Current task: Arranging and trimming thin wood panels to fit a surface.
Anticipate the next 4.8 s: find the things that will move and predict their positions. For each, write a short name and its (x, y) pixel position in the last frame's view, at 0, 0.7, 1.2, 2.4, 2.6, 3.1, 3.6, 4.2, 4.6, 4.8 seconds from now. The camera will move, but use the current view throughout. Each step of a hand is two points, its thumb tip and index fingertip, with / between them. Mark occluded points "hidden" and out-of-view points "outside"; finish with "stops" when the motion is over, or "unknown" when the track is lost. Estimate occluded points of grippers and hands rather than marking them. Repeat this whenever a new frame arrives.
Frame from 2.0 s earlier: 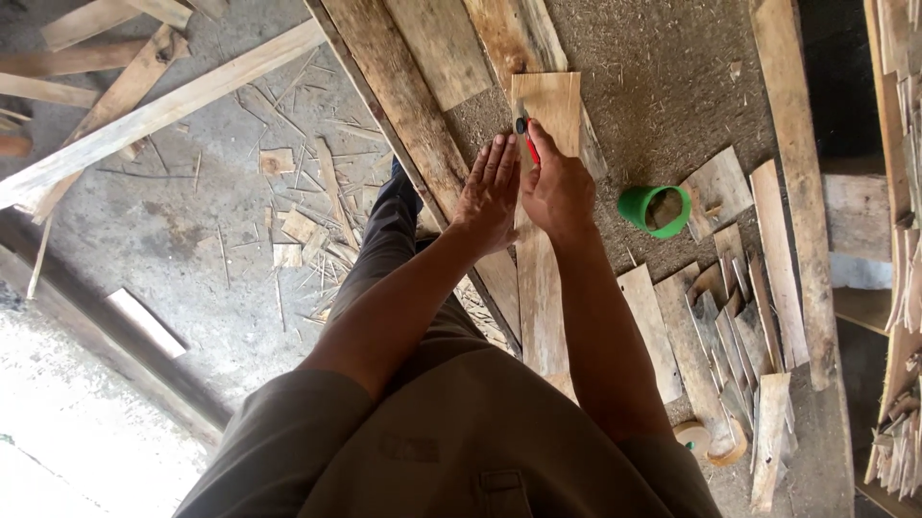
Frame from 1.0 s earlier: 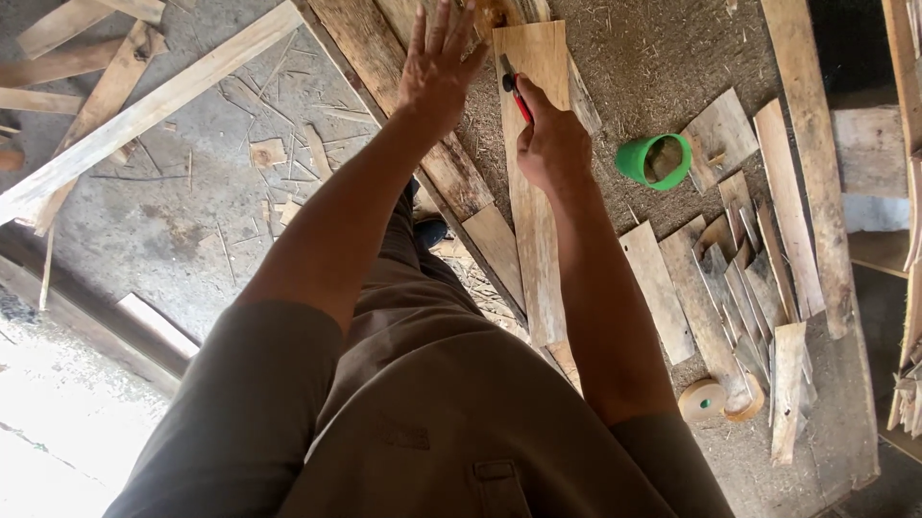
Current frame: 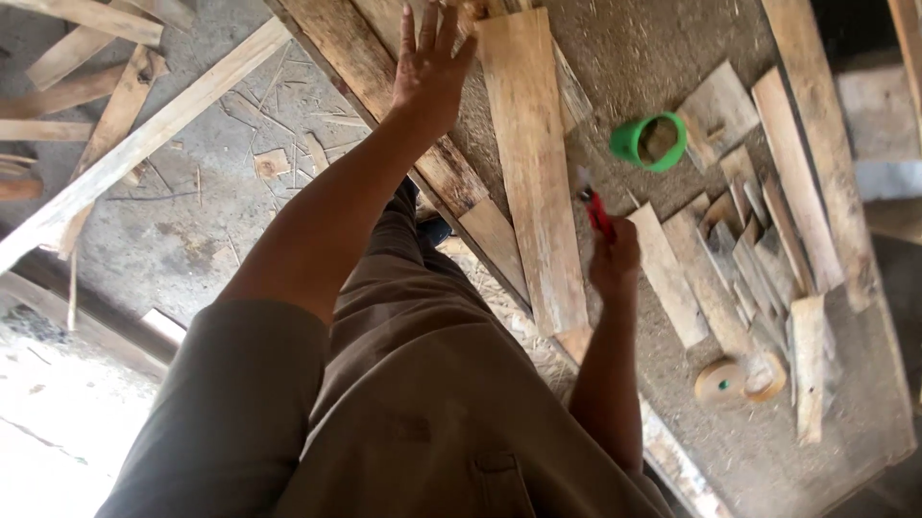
red utility knife: (598, 213) (635, 248) (651, 262) stops
long light-brown thin wood panel: (536, 173) (536, 173) (558, 140) (684, 21) outside outside outside outside outside outside
left hand: (437, 84)/(471, 38) (516, 137)/(507, 140) (516, 148)/(508, 137) outside outside outside outside outside outside outside
right hand: (599, 230)/(602, 221) (642, 265)/(647, 264) (589, 250)/(606, 240) (805, 126)/(823, 105) (788, 98)/(839, 85) outside outside outside outside outside

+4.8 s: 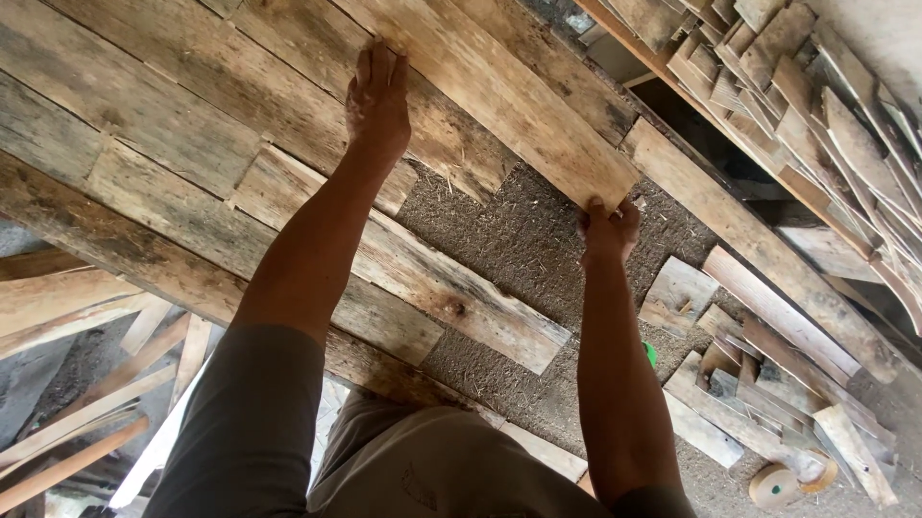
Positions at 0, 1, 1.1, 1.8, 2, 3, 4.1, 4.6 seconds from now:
left hand: (390, 102)/(398, 46) (389, 96)/(396, 43) (389, 97)/(397, 44) (390, 99)/(394, 45) (385, 99)/(394, 44) (430, 78)/(393, 47) (485, 83)/(434, 22) (489, 85)/(440, 20)
right hand: (595, 198)/(603, 197) (590, 199)/(622, 190) (589, 198)/(624, 189) (590, 194)/(619, 193) (586, 193)/(616, 192) (579, 199)/(619, 184) (585, 202)/(620, 184) (593, 230)/(615, 210)

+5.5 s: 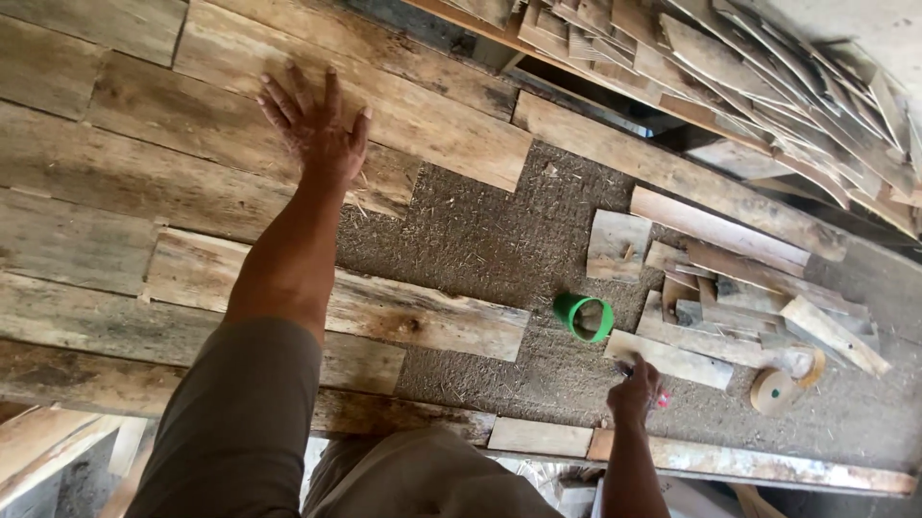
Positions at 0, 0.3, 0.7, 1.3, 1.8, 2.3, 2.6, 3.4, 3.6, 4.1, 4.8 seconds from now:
red utility knife: (643, 384) (643, 380) (697, 371) (357, 80) (159, 1) (163, 10) (156, 6) (167, 11) (164, 11) (189, 24) (204, 29)
left hand: (371, 108)/(330, 64) (369, 108)/(324, 63) (368, 111)/(318, 64) (363, 113)/(313, 64) (351, 122)/(291, 82) (349, 122)/(283, 84) (348, 122)/(281, 82) (342, 127)/(279, 82) stops
right hand: (631, 384)/(640, 356) (635, 375)/(640, 369) (680, 369)/(696, 356) (400, 113)/(394, 83) (235, 33)/(199, 12) (234, 36)/(208, 21) (222, 28)/(203, 23) (251, 38)/(205, 23) (256, 51)/(203, 23) (261, 41)/(231, 31) (284, 52)/(253, 45)

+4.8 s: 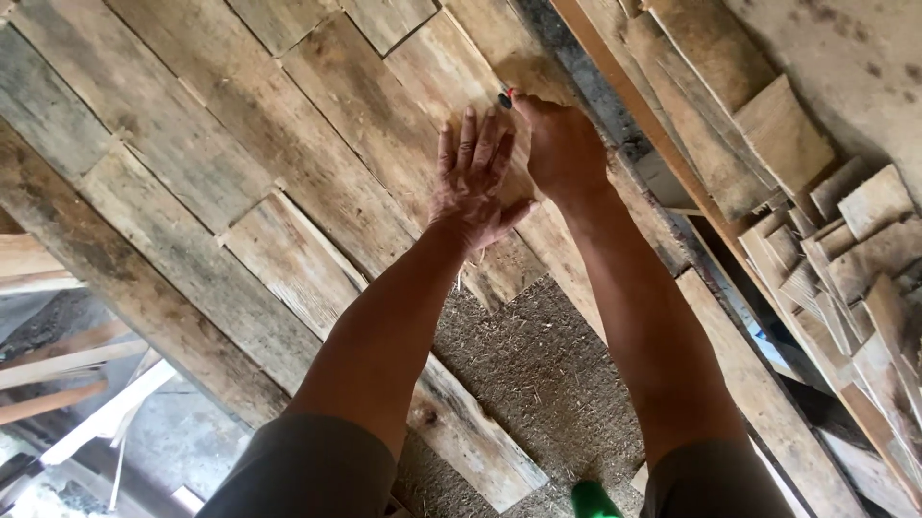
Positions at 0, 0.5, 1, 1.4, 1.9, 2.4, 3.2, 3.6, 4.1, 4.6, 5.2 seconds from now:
red utility knife: (516, 104) (528, 115) (555, 145) (568, 163) (594, 189) (599, 196) (665, 275) (683, 269) (486, 40) (470, 24) (499, 55)
left hand: (533, 201)/(508, 122) (536, 200)/(509, 120) (537, 201)/(511, 122) (538, 199)/(513, 120) (538, 197)/(513, 118) (540, 193)/(513, 112) (548, 194)/(525, 110) (543, 183)/(516, 101) (538, 193)/(509, 121) (537, 194)/(507, 127) (537, 192)/(509, 115)
right hand: (538, 112)/(513, 87) (557, 145)/(526, 103) (579, 179)/(548, 140) (595, 194)/(564, 162) (614, 218)/(586, 185) (623, 226)/(599, 194) (688, 297)/(669, 270) (689, 283)/(677, 250) (502, 57)/(482, 14) (491, 37)/(471, 5) (513, 80)/(494, 37)

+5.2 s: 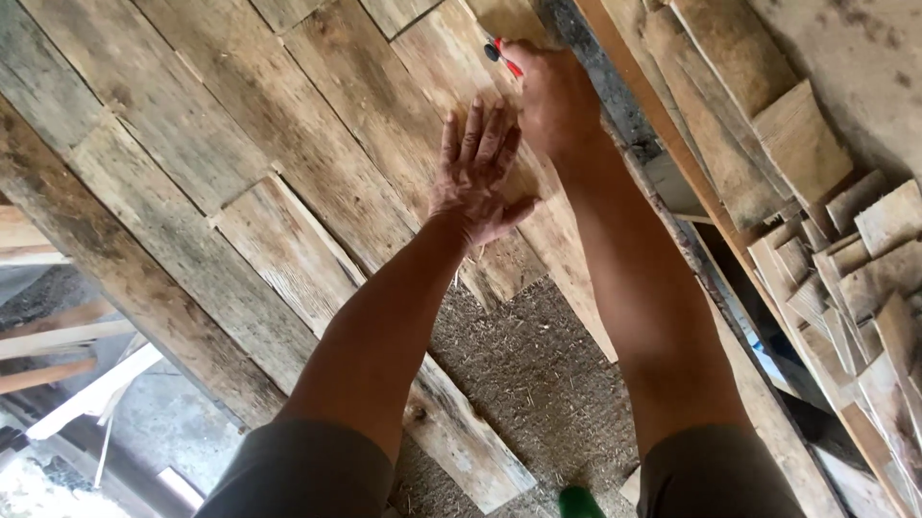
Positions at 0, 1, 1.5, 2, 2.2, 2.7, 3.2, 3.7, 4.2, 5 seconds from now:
red utility knife: (507, 59) (558, 110) (481, 32) (478, 34) (480, 34) (499, 51) (513, 78) (535, 101) (540, 118) (582, 185)
right hand: (520, 85)/(502, 41) (568, 131)/(546, 96) (501, 54)/(481, 7) (497, 62)/(479, 14) (501, 70)/(483, 22) (515, 80)/(494, 38) (534, 91)/(511, 63) (551, 115)/(527, 90) (569, 156)/(538, 114) (582, 198)/(581, 188)

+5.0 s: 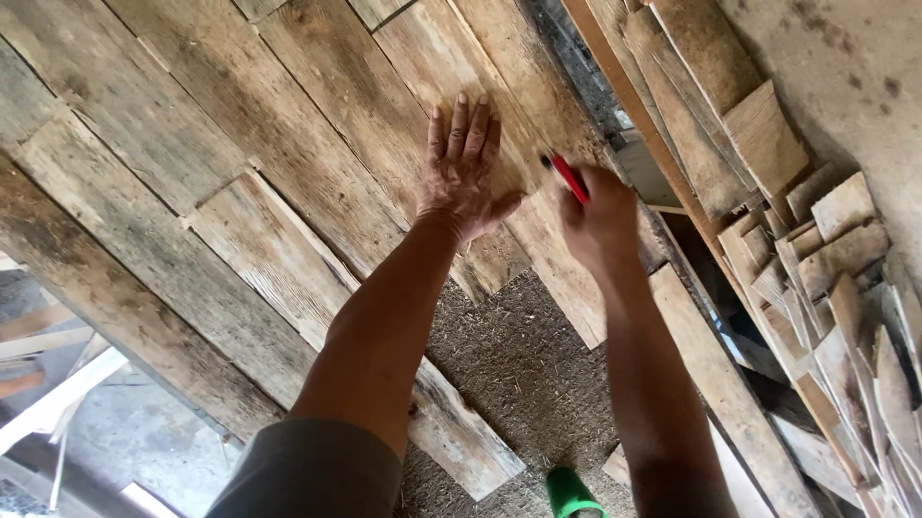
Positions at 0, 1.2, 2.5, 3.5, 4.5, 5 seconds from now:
red utility knife: (568, 177) (540, 75) (589, 298) (659, 325) (649, 314) (629, 302)
long light-brown thin wood panel: (513, 160) (513, 160) (566, 181) (561, 180) (556, 175) (550, 177)
left hand: (527, 194)/(496, 108) (528, 196)/(494, 105) (542, 186)/(520, 97) (545, 184)/(518, 92) (548, 191)/(521, 93) (537, 176)/(512, 100)
right hand: (568, 190)/(566, 180) (519, 91)/(525, 57) (564, 307)/(604, 270) (625, 312)/(636, 322) (620, 304)/(633, 315) (611, 301)/(633, 306)

